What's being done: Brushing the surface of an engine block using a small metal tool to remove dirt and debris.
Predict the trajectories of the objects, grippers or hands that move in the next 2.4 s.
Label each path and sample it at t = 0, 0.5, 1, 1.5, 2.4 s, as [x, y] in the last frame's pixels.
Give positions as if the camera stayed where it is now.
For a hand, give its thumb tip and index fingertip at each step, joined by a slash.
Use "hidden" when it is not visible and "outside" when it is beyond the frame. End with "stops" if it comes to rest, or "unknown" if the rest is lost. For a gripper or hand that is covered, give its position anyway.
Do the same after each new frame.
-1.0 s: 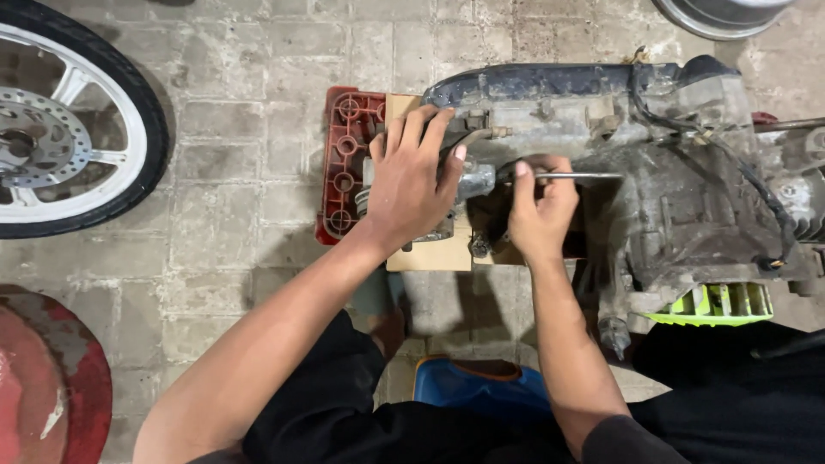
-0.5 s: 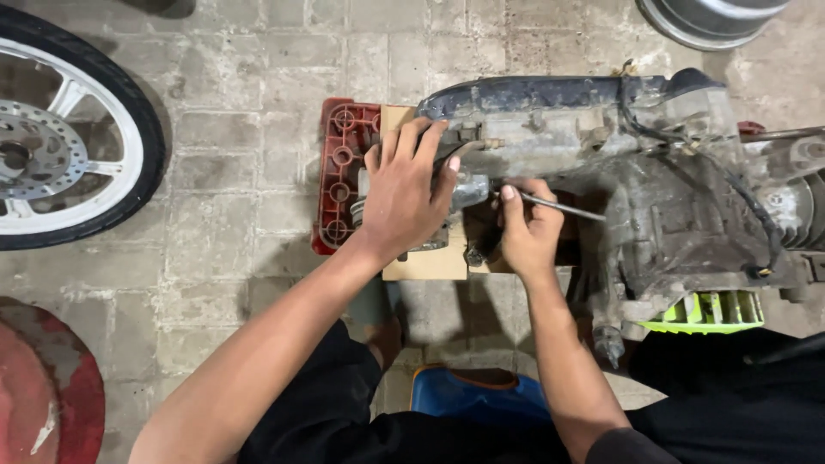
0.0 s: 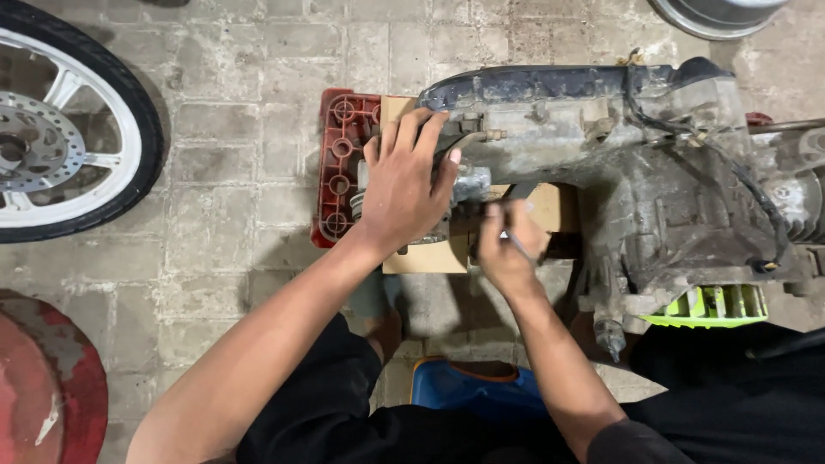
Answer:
small metal-handled brush: [512, 240] [500, 238] [497, 241] [495, 244] [504, 244]
right hand: [500, 207]/[497, 215] [489, 212]/[490, 216] [484, 218]/[485, 222] [475, 208]/[476, 211] [485, 216]/[480, 217]

